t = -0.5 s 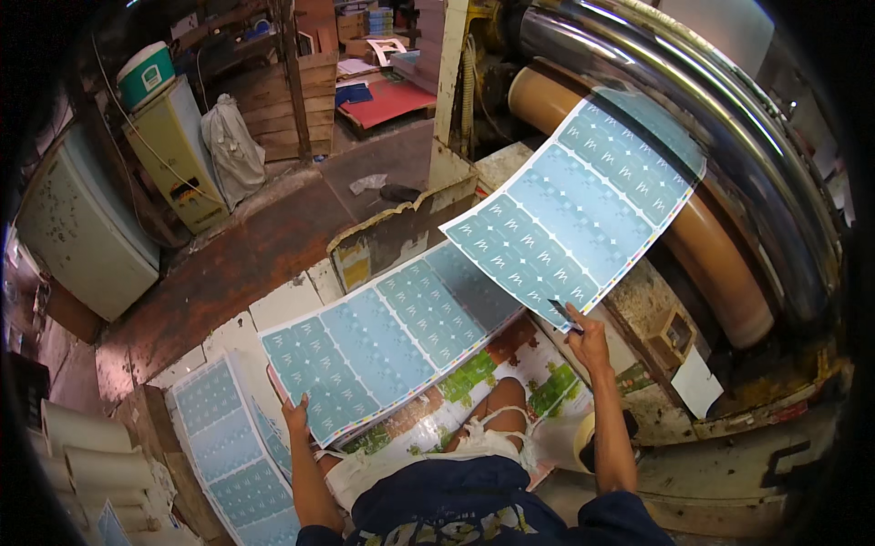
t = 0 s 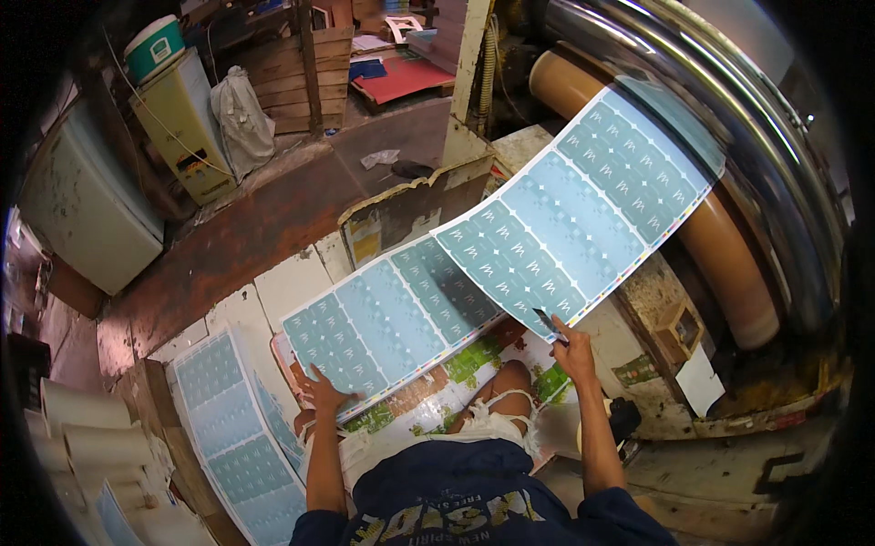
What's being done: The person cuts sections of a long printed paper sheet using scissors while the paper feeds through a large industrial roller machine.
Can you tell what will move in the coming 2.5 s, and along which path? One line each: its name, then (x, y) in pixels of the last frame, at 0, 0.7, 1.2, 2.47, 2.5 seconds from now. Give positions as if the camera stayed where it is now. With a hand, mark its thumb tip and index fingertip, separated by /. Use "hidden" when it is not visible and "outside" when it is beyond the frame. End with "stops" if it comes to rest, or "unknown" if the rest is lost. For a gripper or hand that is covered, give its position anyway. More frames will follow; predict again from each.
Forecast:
teal and blue printed sheet: (574, 218) (553, 231) (555, 232) (510, 250) (507, 253)
utility knife: (550, 325) (503, 364) (474, 382) (651, 220) (649, 224)
left hand: (352, 389)/(301, 363) (349, 413)/(314, 380) (438, 350)/(431, 339) (319, 404)/(311, 386) (318, 405)/(310, 388)
right hand: (560, 339)/(553, 315) (517, 379)/(502, 357) (487, 394)/(481, 369) (674, 233)/(678, 198) (672, 233)/(672, 198)

